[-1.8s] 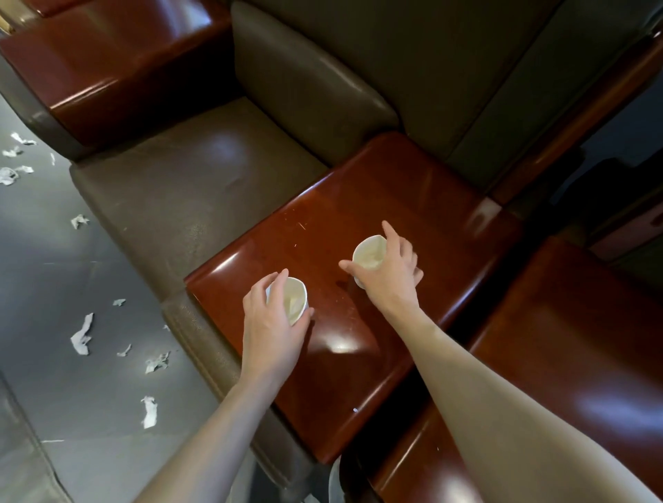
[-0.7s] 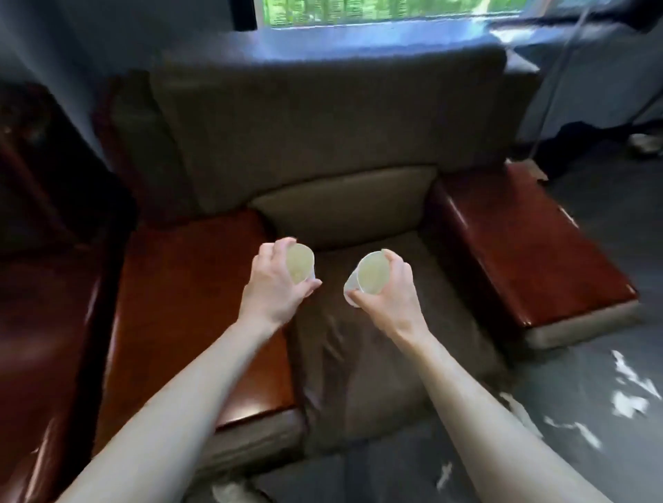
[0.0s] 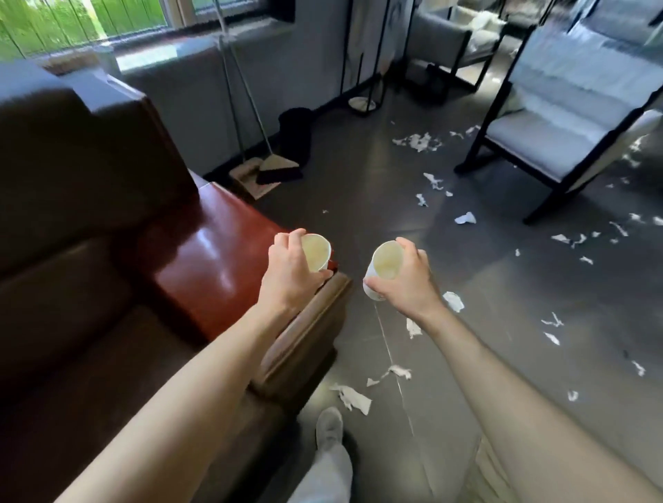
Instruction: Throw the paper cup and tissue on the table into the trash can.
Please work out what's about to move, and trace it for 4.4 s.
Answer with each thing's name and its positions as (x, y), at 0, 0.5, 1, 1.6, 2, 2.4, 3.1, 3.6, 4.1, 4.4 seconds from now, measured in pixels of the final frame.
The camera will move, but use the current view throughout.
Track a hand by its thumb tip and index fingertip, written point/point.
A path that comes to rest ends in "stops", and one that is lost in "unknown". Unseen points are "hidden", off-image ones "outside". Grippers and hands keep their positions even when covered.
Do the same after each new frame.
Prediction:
white paper cup: (315, 254) (370, 123) (342, 65) (309, 40) (296, 80) (293, 116) (290, 38) hidden hidden hidden
white paper cup: (383, 267) (416, 130) (377, 57) (327, 35) (310, 73) (300, 108) (295, 37) hidden hidden hidden
left hand: (330, 270)/(302, 228) (376, 137)/(358, 112) (346, 78)/(327, 65) (313, 49)/(300, 40) (300, 84)/(287, 79) (299, 118)/(283, 114) (272, 32)/(258, 21) (239, 36)/(230, 24) (198, 18)/(191, 29) (191, 33)/(177, 40)
right hand: (365, 279)/(395, 239) (403, 134)/(420, 119) (368, 66)/(376, 53) (322, 41)/(328, 34) (307, 74)/(309, 71) (298, 108)/(302, 104) (273, 23)/(272, 23) (226, 2)/outside (212, 11)/(218, 5) (192, 16)/(191, 15)

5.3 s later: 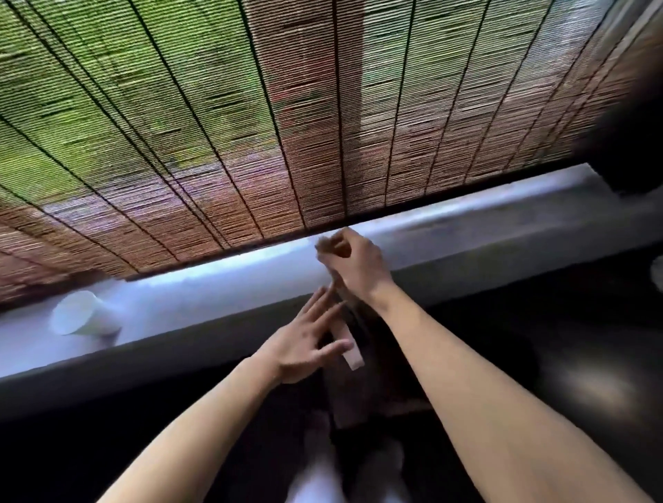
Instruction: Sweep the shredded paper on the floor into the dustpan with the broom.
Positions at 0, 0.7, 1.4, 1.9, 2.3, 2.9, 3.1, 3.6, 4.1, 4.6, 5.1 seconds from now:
broom with metal handle: (343, 285) (430, 381) outside outside outside outside outside outside hidden hidden hidden
long-handled beige dustpan: (350, 392) (352, 379) (398, 463) (415, 497) outside outside outside outside outside outside outside
left hand: (356, 341)/(349, 291) (376, 357)/(379, 339) outside outside outside outside outside unknown
right hand: (313, 252)/(324, 248) (435, 346)/(451, 346) outside outside outside outside outside unknown

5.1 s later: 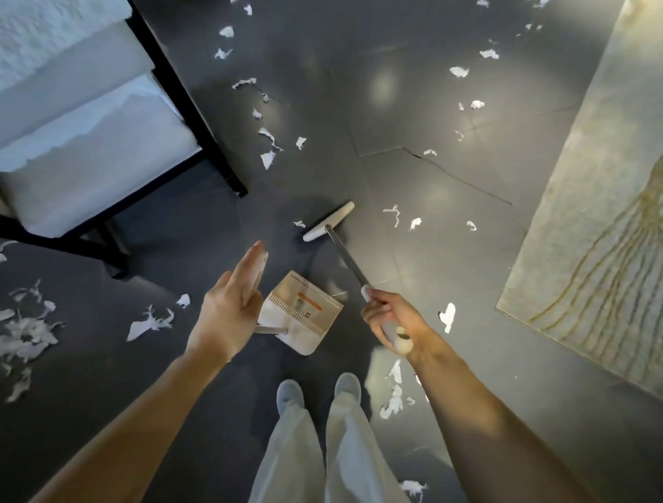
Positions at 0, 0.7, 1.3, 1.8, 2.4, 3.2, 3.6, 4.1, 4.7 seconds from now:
broom with metal handle: (351, 265) (350, 273) (385, 95) outside outside outside outside outside outside
long-handled beige dustpan: (300, 312) (290, 294) (338, 119) outside outside outside outside outside outside
left hand: (251, 292)/(260, 243) (252, 278)/(249, 230) (278, 82)/(282, 10) outside outside outside outside outside outside
right hand: (366, 292)/(372, 299) (365, 320)/(368, 317) (391, 149)/(394, 130) outside outside outside outside outside outside

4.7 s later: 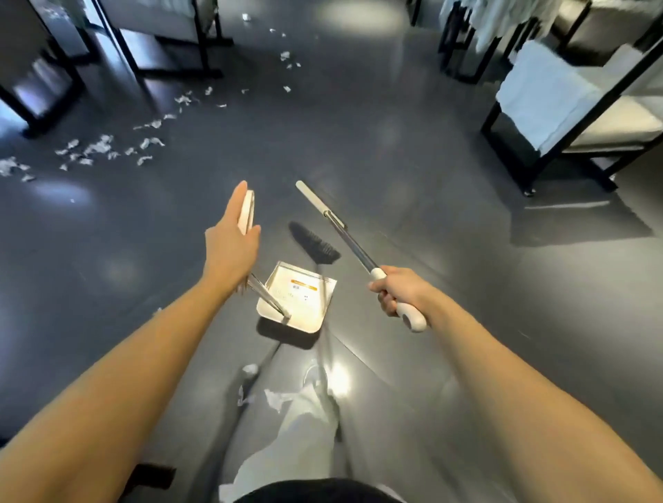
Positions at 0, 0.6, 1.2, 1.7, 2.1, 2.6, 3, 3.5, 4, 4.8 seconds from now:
broom with metal handle: (357, 250) (339, 63) outside outside outside outside outside outside outside outside
long-handled beige dustpan: (295, 298) (309, 76) outside outside outside outside outside outside outside outside
left hand: (255, 225)/(238, 181) (283, 34)/(274, 7) outside outside outside outside outside outside outside outside
right hand: (374, 291)/(373, 284) (347, 78)/(345, 76) outside outside outside outside outside outside outside outside

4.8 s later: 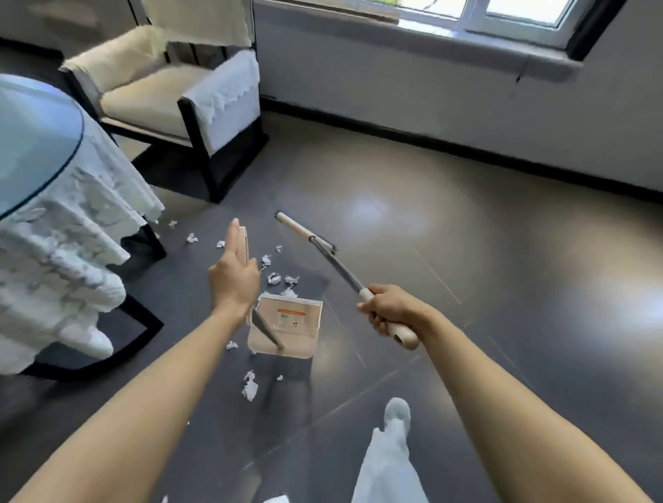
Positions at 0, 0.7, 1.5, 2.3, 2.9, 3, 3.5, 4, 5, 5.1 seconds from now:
broom with metal handle: (345, 274) (340, 192) (344, 188) (343, 214) (293, 164) (274, 156) (258, 167) (235, 143) (140, 96) (139, 103)
long-handled beige dustpan: (285, 326) (339, 245) (336, 209) (334, 226) (288, 197) (276, 191) (245, 176) (232, 175) (173, 102) (172, 107)
bunch of white paper scraps: (280, 278) (280, 278) (316, 202) (326, 232) (286, 196) (274, 190) (242, 176) (226, 175) (167, 101) (167, 107)
left hand: (250, 262)/(233, 219) (304, 243)/(279, 222) (300, 218)/(275, 205) (296, 227)/(269, 215) (249, 202)/(221, 188) (236, 198)/(208, 183) (203, 186)/(177, 172) (192, 178)/(164, 164) (151, 114)/(128, 97) (155, 123)/(131, 103)
right hand: (360, 309)/(360, 302) (364, 202)/(358, 205) (374, 190)/(363, 195) (375, 209)/(361, 216) (321, 165)/(311, 169) (303, 160)/(294, 164) (281, 165)/(276, 174) (264, 142)/(255, 149) (156, 103)/(158, 106) (155, 109)/(159, 112)

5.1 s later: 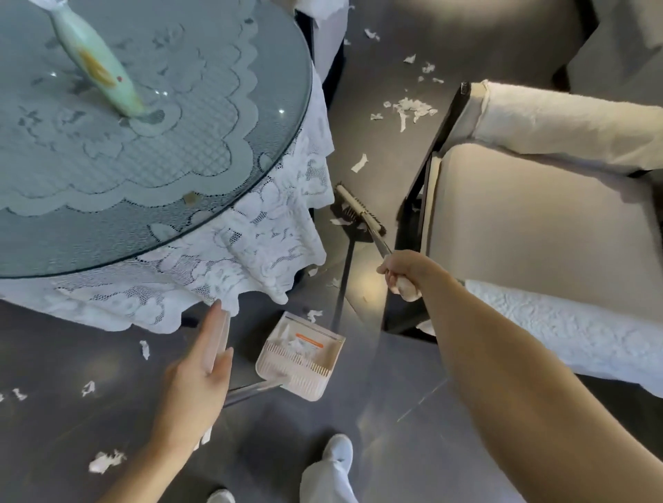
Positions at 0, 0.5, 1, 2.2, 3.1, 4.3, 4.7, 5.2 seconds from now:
broom with metal handle: (378, 242) (383, 287) (367, 259) (309, 438) outside outside outside outside
long-handled beige dustpan: (300, 356) (289, 362) (277, 357) (217, 443) outside outside outside outside
bunch of white paper scraps: (297, 344) (283, 351) (271, 347) (215, 427) outside outside outside outside
small cluster of white paper scraps: (107, 460) (107, 460) (107, 460) (107, 460) (107, 460) (65, 494) (54, 501) (54, 501)
left hand: (228, 347)/(223, 302) (240, 354)/(237, 300) (226, 352)/(219, 299) (176, 372)/(169, 319) outside outside outside outside
right hand: (376, 272)/(381, 276) (402, 326)/(405, 306) (370, 284)/(377, 286) (320, 495)/(330, 498) outside outside outside outside

